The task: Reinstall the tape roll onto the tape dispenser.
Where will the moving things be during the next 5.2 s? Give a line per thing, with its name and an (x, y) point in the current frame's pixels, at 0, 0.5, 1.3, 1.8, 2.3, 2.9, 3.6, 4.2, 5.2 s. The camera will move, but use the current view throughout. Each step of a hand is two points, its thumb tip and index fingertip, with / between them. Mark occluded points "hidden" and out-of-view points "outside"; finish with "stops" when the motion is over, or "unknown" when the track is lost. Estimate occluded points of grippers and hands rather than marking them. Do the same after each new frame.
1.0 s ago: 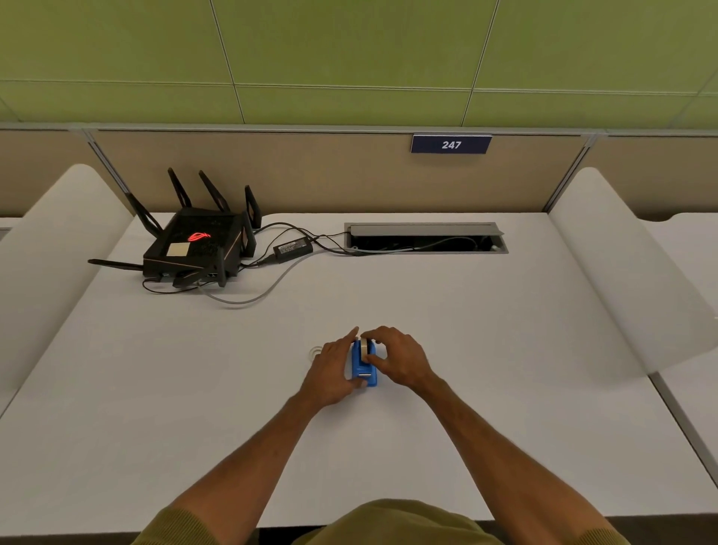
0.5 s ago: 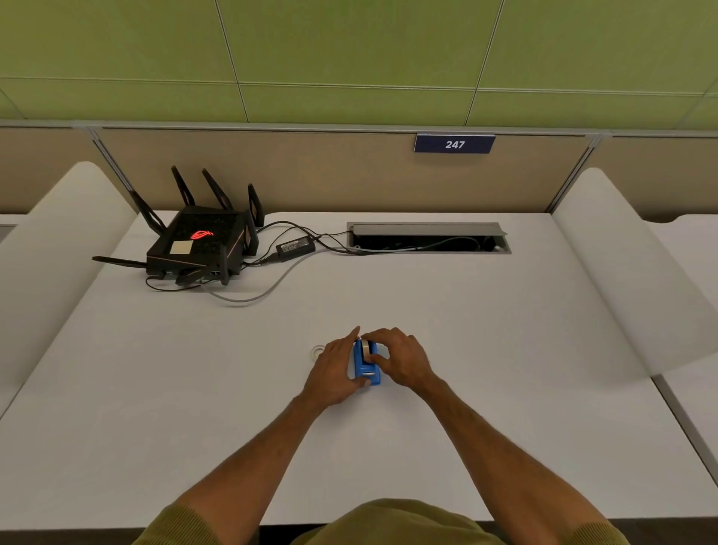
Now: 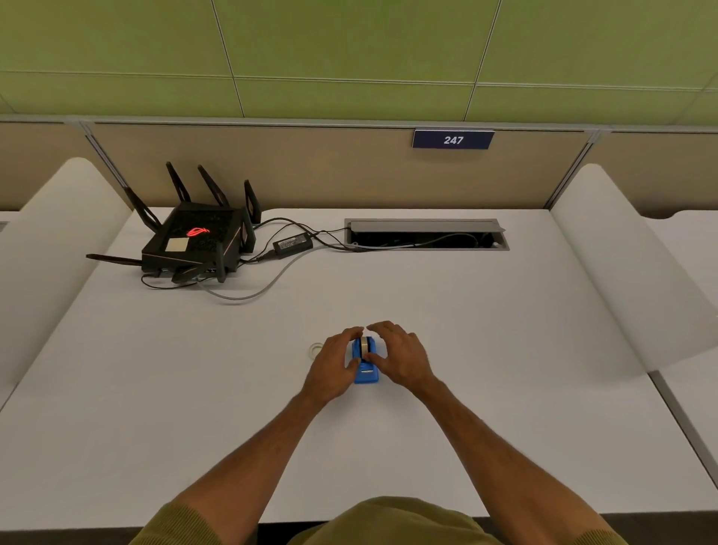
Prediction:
left hand: (361, 356)/(357, 331) (367, 353)/(359, 333) (369, 350)/(362, 335) (370, 348)/(361, 337) (371, 352)/(362, 339) (368, 352)/(362, 338) (365, 377)/(353, 334) stops
right hand: (367, 350)/(371, 325) (370, 347)/(369, 337) (367, 341)/(363, 334) (370, 341)/(365, 334) (375, 335)/(377, 338) (364, 343)/(366, 358) (366, 358)/(364, 361) (370, 377)/(367, 377) (372, 382)/(367, 387)

